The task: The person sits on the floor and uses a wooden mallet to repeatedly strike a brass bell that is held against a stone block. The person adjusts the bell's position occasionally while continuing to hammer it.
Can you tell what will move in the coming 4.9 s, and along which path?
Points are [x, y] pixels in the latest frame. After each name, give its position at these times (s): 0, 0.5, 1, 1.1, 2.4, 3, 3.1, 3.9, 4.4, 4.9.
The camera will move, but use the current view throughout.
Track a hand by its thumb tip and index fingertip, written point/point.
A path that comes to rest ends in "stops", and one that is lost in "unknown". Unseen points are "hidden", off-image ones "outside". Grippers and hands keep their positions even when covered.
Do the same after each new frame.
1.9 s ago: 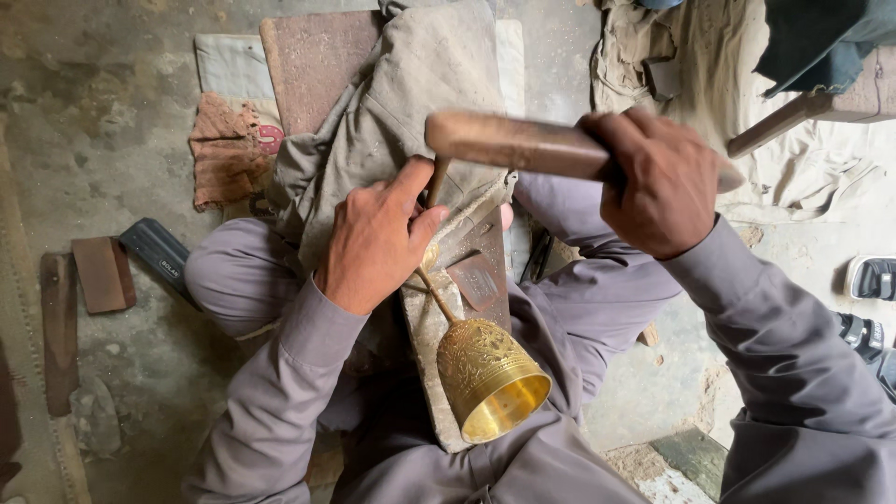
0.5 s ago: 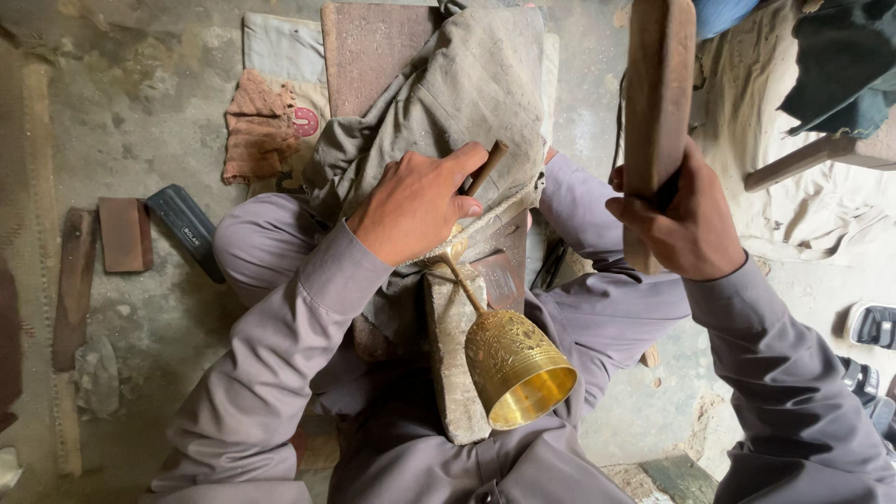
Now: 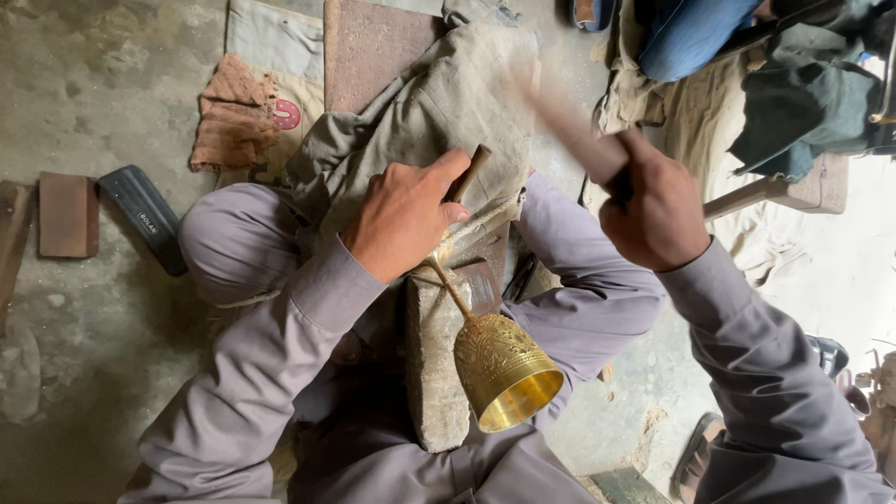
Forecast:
wooden mallet stick: [595, 151] [598, 139] [611, 149] [609, 115] [565, 124] [549, 98] [595, 122] [567, 114] [601, 111] [549, 116]
small metal chisel: [465, 179] [459, 177] [460, 177] [459, 176] [422, 190] [421, 186] [424, 187] [430, 187] [419, 185] [417, 188]
left hand: [469, 211]/[463, 164] [468, 210]/[457, 165] [466, 211]/[458, 162] [467, 210]/[457, 166] [445, 209]/[415, 189] [442, 209]/[414, 190] [444, 209]/[414, 190] [444, 211]/[423, 180] [439, 208]/[412, 190] [438, 207]/[411, 191]
right hand: [610, 187]/[611, 144] [615, 177]/[607, 129] [640, 163]/[618, 116] [639, 161]/[622, 117] [616, 143]/[605, 88] [601, 122]/[587, 82] [598, 116]/[589, 84] [613, 143]/[610, 89] [596, 110]/[577, 75] [587, 93]/[565, 65]

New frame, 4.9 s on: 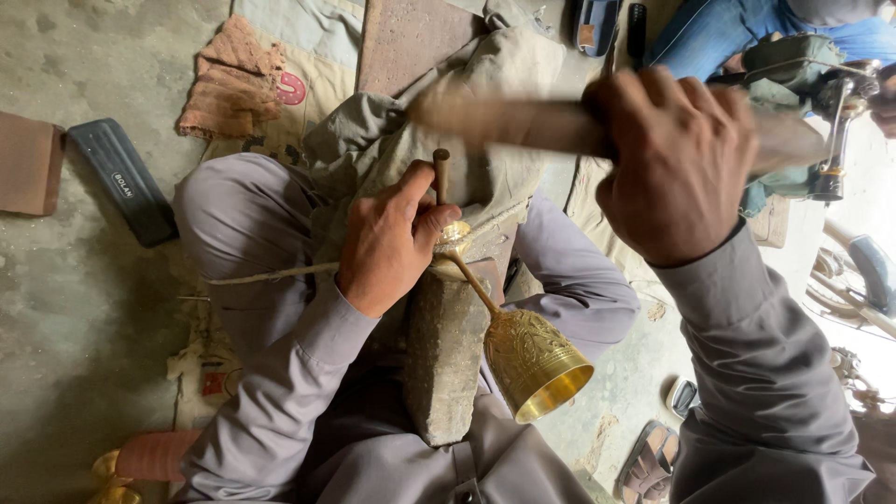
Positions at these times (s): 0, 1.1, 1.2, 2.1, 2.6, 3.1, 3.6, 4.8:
wooden mallet stick: [616, 130] [632, 138] [583, 119] [533, 418] [533, 418] [533, 418] [533, 418] hidden
small metal chisel: [441, 183] [440, 185] [436, 184] [393, 260] [392, 263] [372, 249] [461, 212] [443, 180]
left hand: [461, 205]/[433, 186] [461, 210]/[429, 190] [458, 210]/[427, 190] [391, 280]/[384, 252] [391, 284]/[385, 255] [397, 265]/[379, 242] [459, 235]/[446, 216] [467, 207]/[437, 192]
right hand: [627, 115]/[616, 87] [614, 138]/[604, 104] [616, 147]/[600, 106] [544, 379]/[579, 330] [514, 393]/[586, 318] [604, 348]/[599, 303] [520, 328]/[528, 287] [493, 344]/[498, 325]

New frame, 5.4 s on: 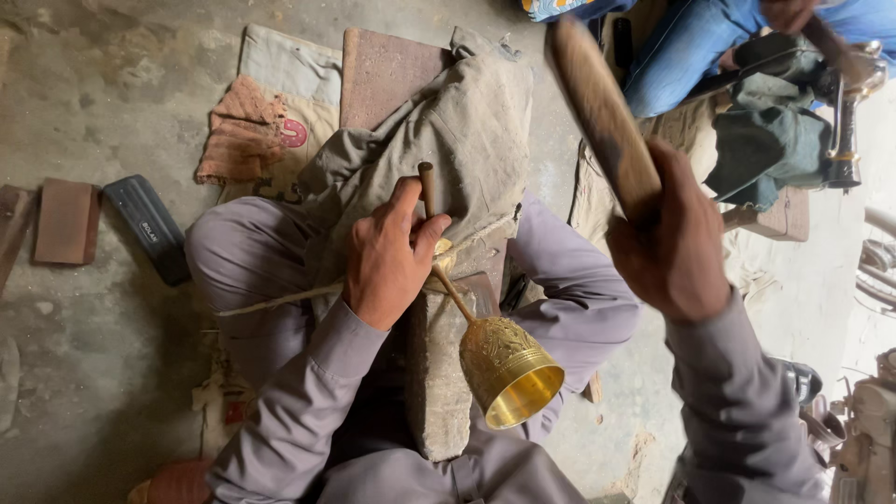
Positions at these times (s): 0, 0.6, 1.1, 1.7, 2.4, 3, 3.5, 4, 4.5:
wooden mallet stick: [616, 147] [593, 148] [588, 153] [603, 113] [576, 124] [618, 154] [612, 147] [630, 146] [619, 162]
left hand: [447, 216]/[419, 196] [443, 217]/[418, 188] [447, 216]/[422, 189] [453, 226]/[439, 188] [450, 226]/[426, 195] stops
right hand: [622, 219]/[643, 149] [587, 144]/[569, 104] [586, 156]/[575, 129] [606, 187]/[607, 134] [608, 157]/[588, 118] [599, 148]/[584, 121] [600, 149]/[588, 108] [597, 144]/[583, 123] [603, 159]/[590, 127]

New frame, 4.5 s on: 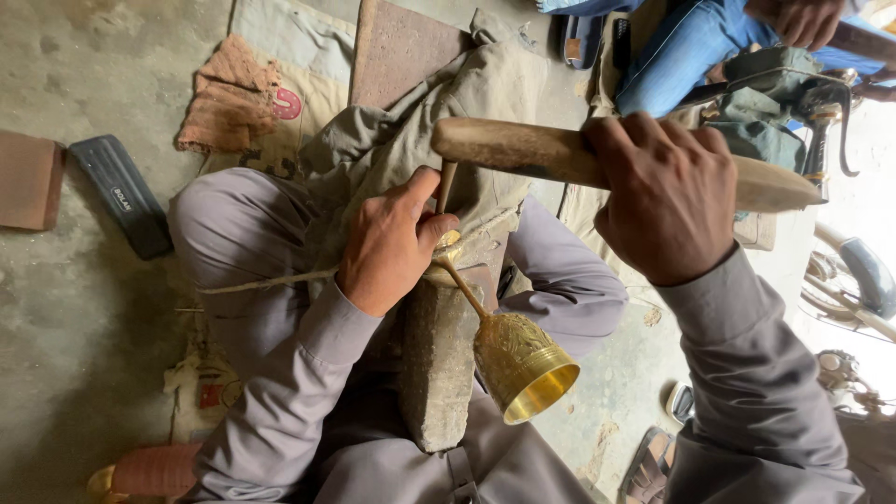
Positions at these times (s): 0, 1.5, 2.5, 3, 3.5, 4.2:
wooden mallet stick: [627, 164] hidden [549, 329] [638, 125] [593, 193] [619, 198]
small metal chisel: [444, 192] [385, 223] [462, 193] [463, 185] [462, 183] [485, 190]
engraved brass bell-shaped goblet: [518, 358] [494, 323] [491, 368] stops
left hand: [456, 217]/[436, 185] [395, 248]/[375, 233] [470, 219]/[459, 177] [470, 209]/[463, 174] [467, 207]/[458, 174] [479, 220]/[482, 178]
right hand: [619, 158]/[611, 125] [473, 397]/[561, 302] [538, 339]/[549, 301] [593, 204]/[611, 156] [607, 204]/[599, 168] [607, 237]/[619, 195]

